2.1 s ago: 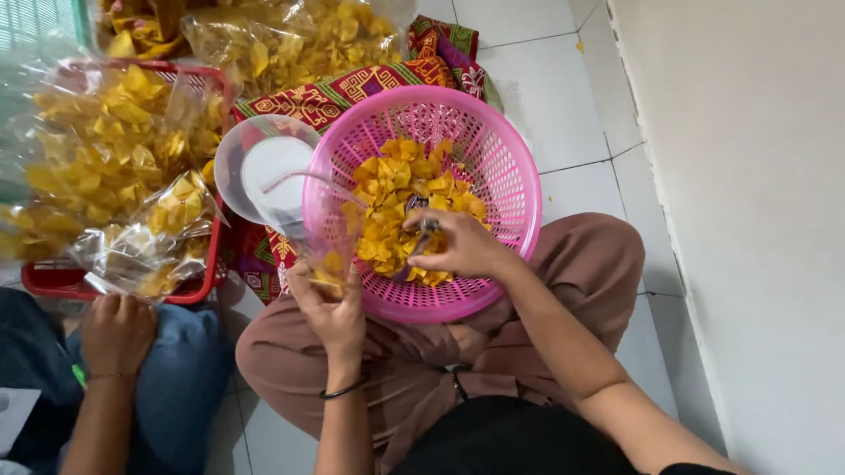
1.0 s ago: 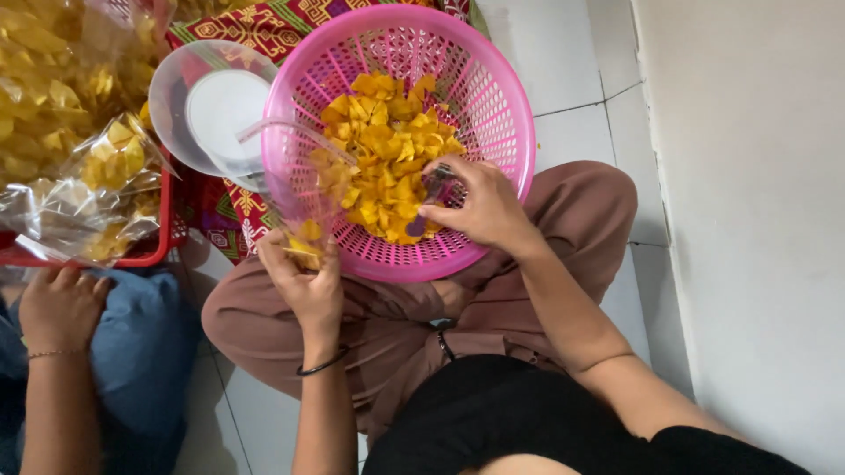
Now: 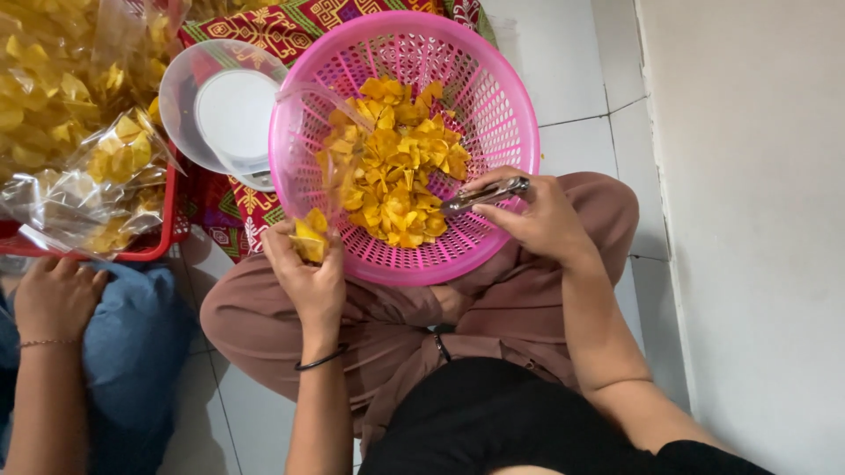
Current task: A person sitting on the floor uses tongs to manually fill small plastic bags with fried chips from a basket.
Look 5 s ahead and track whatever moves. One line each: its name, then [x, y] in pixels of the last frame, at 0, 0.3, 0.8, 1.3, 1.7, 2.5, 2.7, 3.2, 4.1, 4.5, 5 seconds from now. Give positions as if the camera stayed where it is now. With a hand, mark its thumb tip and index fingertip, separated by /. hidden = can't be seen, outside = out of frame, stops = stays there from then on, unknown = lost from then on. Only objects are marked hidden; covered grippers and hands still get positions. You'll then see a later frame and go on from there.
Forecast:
metal tongs: [486, 195] [531, 170] [604, 138] [583, 136] [545, 148] [448, 191] [473, 176] [500, 160] [476, 180] [469, 181] [580, 165]
small clear plastic bag: [318, 178] [332, 180] [351, 176] [352, 187] [358, 196] [339, 200] [346, 197] [347, 194] [346, 191] [345, 189] [353, 193]
yellow fried chip: hidden [446, 191] [444, 138] [423, 133] [396, 182] hidden hidden hidden hidden hidden hidden
left hand: [337, 234]/[304, 228] [339, 235]/[306, 227] [334, 242]/[302, 224] [345, 242]/[307, 223] [358, 242]/[321, 228] [344, 250]/[312, 236] [348, 248]/[314, 234] [346, 244]/[312, 236] [344, 247]/[312, 234] [342, 245]/[311, 233] [348, 246]/[310, 226]
right hand: [471, 212]/[467, 189] [522, 187]/[528, 160] [615, 153]/[643, 119] [594, 151]/[621, 117] [544, 163]/[570, 129] [433, 210]/[433, 178] [450, 191]/[458, 163] [484, 184]/[502, 134] [462, 202]/[461, 170] [457, 197]/[458, 173] [594, 190]/[635, 157]

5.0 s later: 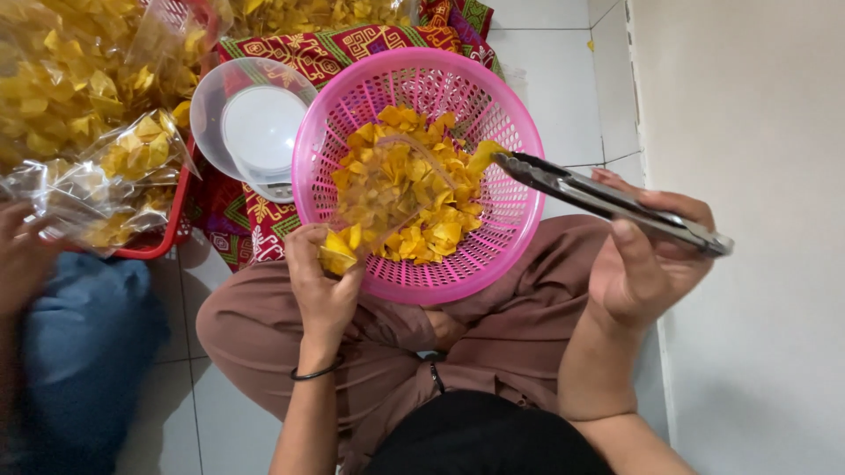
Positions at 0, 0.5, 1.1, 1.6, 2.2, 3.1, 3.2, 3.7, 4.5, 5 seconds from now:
metal tongs: [607, 202] [565, 220] [550, 209] [492, 226] [503, 216] [508, 212] [531, 206] [591, 220] [556, 180] [483, 194]
small clear plastic bag: [372, 207] [377, 206] [375, 202] [374, 204] [375, 206] [377, 205] [380, 205] [384, 205] [286, 206] [342, 204]
yellow fried chip: [485, 157] [429, 174] hidden hidden hidden hidden hidden hidden hidden hidden
yellow fried chip: hidden hidden hidden hidden hidden hidden [446, 206] [457, 161] hidden hidden
left hand: [361, 258]/[328, 234] [366, 256]/[333, 234] [363, 251]/[331, 237] [363, 250]/[330, 240] [361, 251]/[330, 239] [364, 249]/[332, 238] [365, 249]/[333, 238] [367, 258]/[334, 234] [342, 254]/[312, 237] [351, 257]/[323, 242]
right hand: [617, 225]/[658, 199] [567, 246]/[603, 221] [519, 232]/[547, 196] [488, 247]/[485, 215] [493, 233]/[493, 206] [499, 223]/[507, 200] [523, 219]/[537, 198] [594, 242]/[633, 218] [535, 195]/[572, 161] [470, 212]/[478, 180]

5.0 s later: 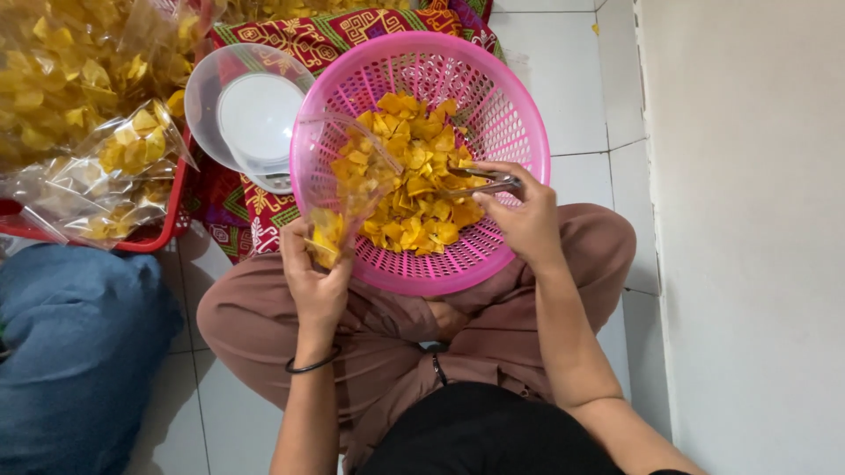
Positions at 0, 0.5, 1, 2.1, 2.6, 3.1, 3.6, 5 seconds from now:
metal tongs: [483, 182] [515, 174] [516, 174] [621, 187] [557, 188] [616, 169] [577, 169] [571, 167]
small clear plastic bag: [339, 194] [343, 191] [344, 190] [387, 193] [382, 199] [248, 231] [269, 243] [115, 160]
yellow fried chip: hidden hidden hidden [503, 141] [429, 157] hidden hidden hidden
left hand: [350, 248]/[321, 233] [349, 249]/[323, 231] [351, 248]/[323, 231] [366, 245]/[331, 221] [367, 251]/[333, 221] [338, 262]/[311, 209] [352, 261]/[314, 202] [157, 191]/[161, 187]
right hand: [471, 201]/[478, 168] [510, 187]/[531, 160] [509, 181]/[526, 159] [634, 210]/[678, 181] [561, 218]/[604, 180] [628, 202]/[674, 169] [574, 193]/[619, 168] [571, 186]/[613, 163]

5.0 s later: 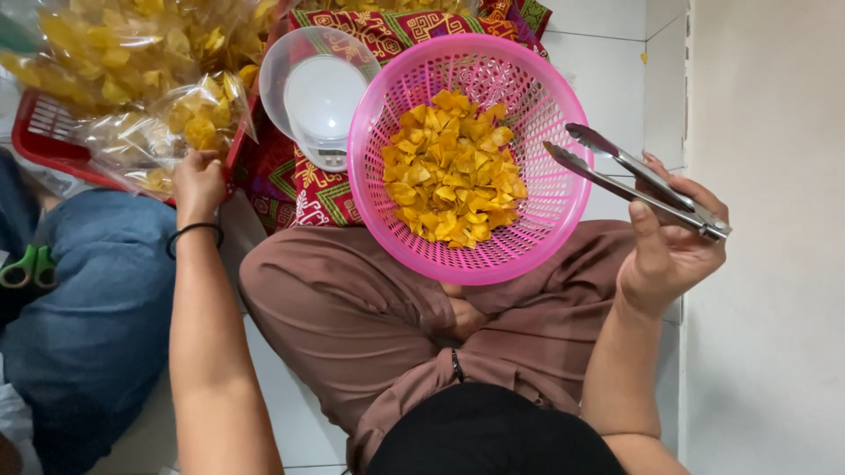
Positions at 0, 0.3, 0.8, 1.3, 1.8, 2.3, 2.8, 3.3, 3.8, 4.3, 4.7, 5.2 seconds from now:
metal tongs: [636, 183] [578, 192] [478, 259] [533, 238] [733, 212] [586, 103] [566, 95] [554, 149] [604, 171] [693, 212] [542, 260] [524, 269]
small clear plastic bag: hidden hidden hidden hidden hidden hidden hidden hidden hidden [634, 196] [513, 234] [445, 232]
left hand: [211, 160]/[215, 156] [292, 177]/[272, 153] [434, 290]/[370, 183] [416, 266]/[407, 199] [421, 241]/[390, 187] [422, 253]/[402, 211] [414, 231]/[395, 212] [425, 229]/[410, 209] [430, 223]/[414, 204] [477, 247]/[464, 199] [496, 232]/[505, 227] [386, 199]/[382, 202]
right hand: [633, 202]/[682, 184] [583, 214]/[623, 190] [501, 299]/[500, 228] [507, 273]/[521, 240] [689, 193]/[693, 220] [576, 111]/[582, 102] [557, 116]/[561, 123] [539, 158]/[541, 170] [540, 139]/[538, 150] [648, 200]/[650, 194] [517, 260]/[511, 255] [518, 288]/[484, 243]

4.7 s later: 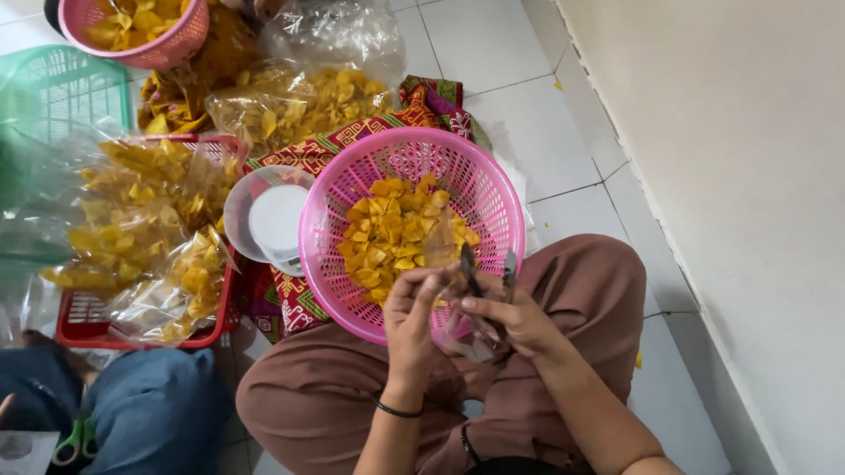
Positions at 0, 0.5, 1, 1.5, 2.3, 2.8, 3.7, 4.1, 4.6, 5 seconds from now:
metal tongs: [487, 293] [480, 305] [489, 302] [506, 298] [509, 295] [507, 331] [496, 337] [452, 316] [460, 318] [470, 296]
small clear plastic bag: [452, 277] [396, 293] [358, 265] [425, 295] [417, 288] [401, 286] [441, 297] [437, 269] [420, 262] [421, 239]
left hand: [432, 280]/[441, 273] [336, 280]/[333, 284] [327, 280]/[305, 273] [414, 290]/[421, 282] [400, 287]/[406, 288] [386, 295]/[394, 291] [450, 308]/[451, 286] [428, 302]/[403, 259] [410, 295]/[402, 277] [456, 317]/[448, 285]
right hand: [463, 299]/[460, 296] [474, 324]/[442, 293] [463, 320]/[456, 300] [473, 305]/[475, 300] [480, 332]/[477, 278] [503, 303]/[470, 324] [499, 291]/[441, 299] [436, 362]/[436, 291] [481, 341]/[478, 276] [478, 313]/[463, 278]

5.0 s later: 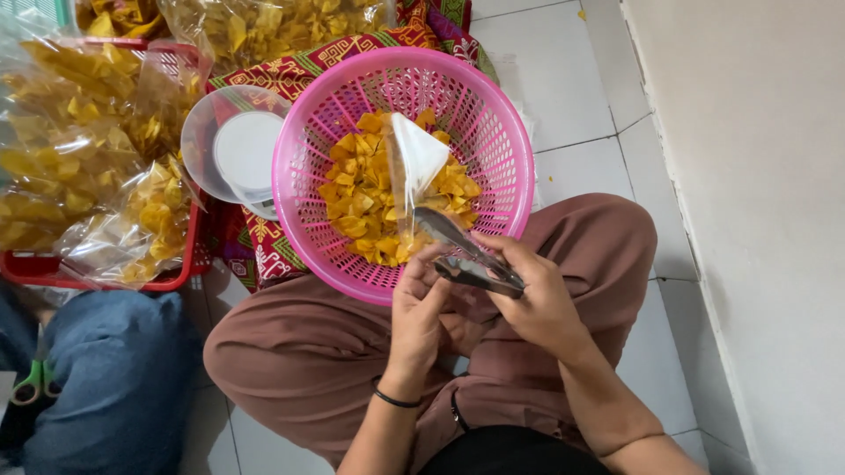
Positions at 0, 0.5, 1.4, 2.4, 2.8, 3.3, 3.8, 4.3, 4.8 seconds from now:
metal tongs: [471, 259] [459, 279] [439, 278] [421, 303] [423, 278] [431, 306] [496, 235] [470, 229] [462, 224]
small clear plastic bag: [417, 191] [388, 252] [369, 252] [380, 248] [382, 236] [363, 270] [297, 279] [307, 284] [304, 284]
left hand: [454, 279]/[446, 244] [373, 250]/[374, 224] [396, 251]/[379, 226] [386, 254]/[364, 231] [432, 261]/[418, 236] [344, 248]/[338, 233] [243, 267]/[254, 260] [253, 274]/[258, 262] [249, 274]/[263, 268]
right hand: [479, 277]/[465, 239] [478, 288]/[473, 266] [452, 284]/[466, 278] [448, 311]/[451, 294] [447, 287]/[440, 253] [460, 309]/[451, 277] [523, 274]/[536, 261] [464, 246]/[469, 220] [446, 245]/[459, 197]

